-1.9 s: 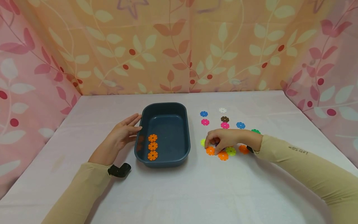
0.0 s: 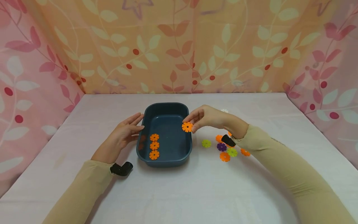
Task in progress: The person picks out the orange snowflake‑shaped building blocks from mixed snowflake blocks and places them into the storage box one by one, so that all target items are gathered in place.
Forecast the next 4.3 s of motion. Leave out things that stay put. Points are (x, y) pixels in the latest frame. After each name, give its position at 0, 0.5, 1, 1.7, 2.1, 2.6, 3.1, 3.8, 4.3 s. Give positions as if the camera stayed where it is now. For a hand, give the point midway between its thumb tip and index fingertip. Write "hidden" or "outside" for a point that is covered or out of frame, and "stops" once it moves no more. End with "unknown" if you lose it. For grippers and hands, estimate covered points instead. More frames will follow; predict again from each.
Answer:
orange snowflake block: (187, 127) (171, 136) (167, 144) (166, 151) (165, 152) (163, 155) stops
right hand: (187, 127) (170, 136) (166, 145) (163, 148) (162, 143) (161, 141) (167, 123) (202, 127) (216, 134)

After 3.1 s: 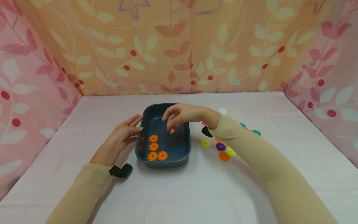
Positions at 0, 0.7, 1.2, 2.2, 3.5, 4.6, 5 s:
orange snowflake block: (218, 141) (218, 141) (218, 141) (219, 138) (220, 136) (203, 124) (192, 124)
right hand: (165, 124) (200, 127) (215, 133) (219, 140) (220, 136) (203, 123) (192, 122)

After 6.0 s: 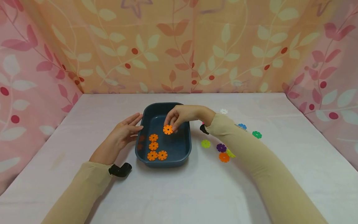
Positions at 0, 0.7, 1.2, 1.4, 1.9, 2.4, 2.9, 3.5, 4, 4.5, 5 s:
orange snowflake block: (168, 129) (166, 141) (165, 143) stops
right hand: (167, 129) (165, 140) (163, 140) (162, 140) (161, 137) (168, 124) (189, 123) (211, 133) (221, 152) (223, 159) (224, 159)

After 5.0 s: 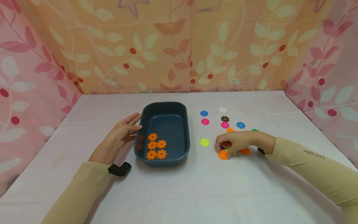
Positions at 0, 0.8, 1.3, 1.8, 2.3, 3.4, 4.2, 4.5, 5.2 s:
orange snowflake block: (223, 155) (223, 149) (215, 139) (206, 132) (197, 125) (177, 117) (163, 123) (161, 128) (162, 136)
right hand: (223, 157) (222, 149) (214, 140) (206, 132) (196, 124) (177, 116) (161, 122) (159, 127) (160, 133)

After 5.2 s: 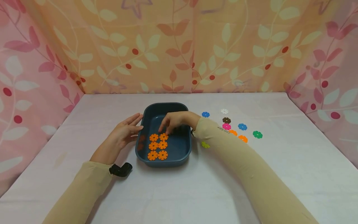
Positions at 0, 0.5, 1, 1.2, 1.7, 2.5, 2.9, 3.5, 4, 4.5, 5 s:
right hand: (162, 133) (160, 130) (158, 125) (158, 123) (169, 115) (202, 116) (214, 124) (230, 141) (230, 146) (232, 145) (229, 141)

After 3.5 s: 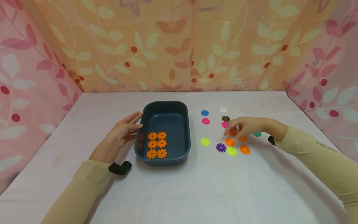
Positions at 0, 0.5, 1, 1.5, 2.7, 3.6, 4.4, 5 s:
orange snowflake block: (230, 142) (230, 142) (231, 141) (230, 138) (210, 126) (191, 128) (173, 137) (171, 147)
right hand: (229, 140) (229, 144) (231, 143) (228, 139) (209, 126) (190, 127) (171, 135) (168, 145)

